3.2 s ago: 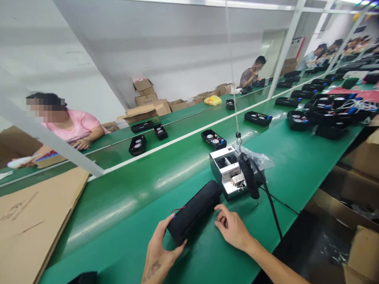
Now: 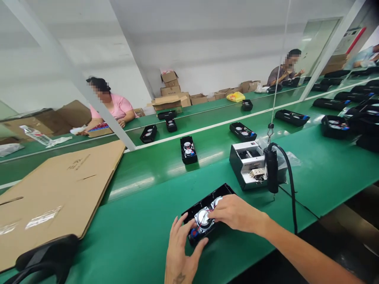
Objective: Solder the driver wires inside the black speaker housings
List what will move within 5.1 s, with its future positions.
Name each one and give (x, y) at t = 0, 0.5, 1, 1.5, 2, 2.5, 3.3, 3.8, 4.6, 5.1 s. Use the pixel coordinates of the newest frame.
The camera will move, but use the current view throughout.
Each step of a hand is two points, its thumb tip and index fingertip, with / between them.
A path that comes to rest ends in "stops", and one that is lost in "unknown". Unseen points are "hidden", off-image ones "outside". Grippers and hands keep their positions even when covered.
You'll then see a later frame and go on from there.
black speaker housing: (207, 213) (211, 212) (212, 212) (207, 205) (206, 203) (206, 201) (206, 202) (207, 213) (211, 212) (220, 209)
black hanging electric screwdriver: (272, 170) (272, 170) (272, 170) (272, 170) (272, 170) (272, 170) (272, 170) (272, 170) (278, 171) (274, 156)
narrow green circuit board: hidden hidden hidden hidden hidden hidden hidden (217, 214) (230, 212) (230, 212)
left hand: (200, 236)/(194, 220) (199, 238)/(209, 216) (205, 236)/(212, 224) (201, 215)/(199, 203) (201, 215)/(200, 196) (201, 213)/(199, 197) (201, 214)/(197, 199) (204, 236)/(209, 221) (203, 229)/(208, 220) (213, 226)/(218, 220)
right hand: (213, 220)/(210, 223) (216, 224)/(217, 233) (222, 231)/(213, 235) (208, 213)/(197, 205) (205, 219)/(202, 207) (203, 215)/(203, 206) (203, 215)/(203, 206) (216, 219)/(210, 213) (266, 169)/(270, 171) (255, 157)/(262, 159)

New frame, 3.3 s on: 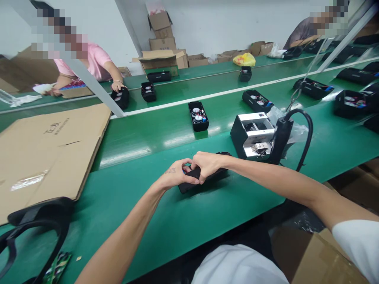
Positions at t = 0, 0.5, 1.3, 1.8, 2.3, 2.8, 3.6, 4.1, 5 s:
black speaker housing: (204, 173) (205, 183) (207, 183) (216, 179) stops
black hanging electric screwdriver: (280, 141) (280, 141) (287, 145) (290, 127) (302, 160) (279, 161) (300, 168) (283, 171) (283, 164)
narrow green circuit board: hidden (220, 186) (237, 186) stops
left hand: (199, 183)/(195, 170) (200, 201)/(206, 189) (200, 195)/(205, 188) (209, 193)/(215, 188) (210, 194)/(217, 190) (210, 195)/(217, 191) (221, 196)/(217, 185) (218, 193)/(222, 189) (215, 194)/(216, 191)
right hand: (201, 184)/(200, 176) (214, 188)/(208, 183) (274, 143)/(276, 145) (267, 128)/(274, 131) (270, 165)/(272, 156) (252, 167)/(254, 159) (264, 174)/(266, 166) (249, 178)/(253, 169) (252, 166)/(256, 161)

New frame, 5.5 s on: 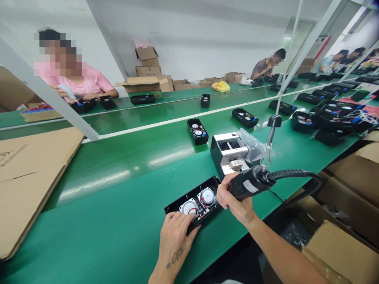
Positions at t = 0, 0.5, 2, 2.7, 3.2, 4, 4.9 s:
black hanging electric screwdriver: (245, 185) (241, 202) (220, 192) (208, 199) (211, 200) (234, 193) (209, 200)
right hand: (220, 191)/(225, 185) (212, 204)/(217, 200) (192, 213)/(198, 199) (178, 222)/(187, 206) (180, 224)/(190, 208) (201, 211)/(208, 200) (182, 218)/(191, 205)

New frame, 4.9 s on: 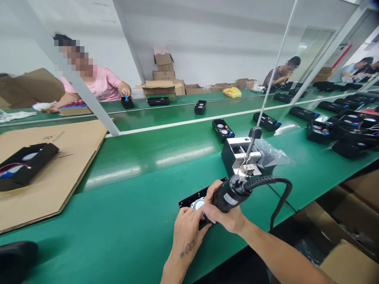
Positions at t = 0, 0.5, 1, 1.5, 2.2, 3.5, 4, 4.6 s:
black hanging electric screwdriver: (228, 196) (248, 192) (286, 165) (237, 169) (261, 164) (234, 189) (226, 193) (222, 212)
left hand: (206, 217)/(206, 215) (210, 219)/(209, 216) (206, 212)/(207, 219) (206, 211)/(206, 219) (205, 212)/(206, 217) (199, 210)/(203, 221) (198, 211)/(202, 222) (201, 214)/(202, 224)
right hand: (203, 209)/(210, 199) (219, 205)/(224, 197) (260, 162)/(266, 164) (217, 168)/(226, 169) (243, 161)/(248, 158) (205, 205)/(213, 195) (198, 210)/(206, 201) (198, 229)/(208, 220)

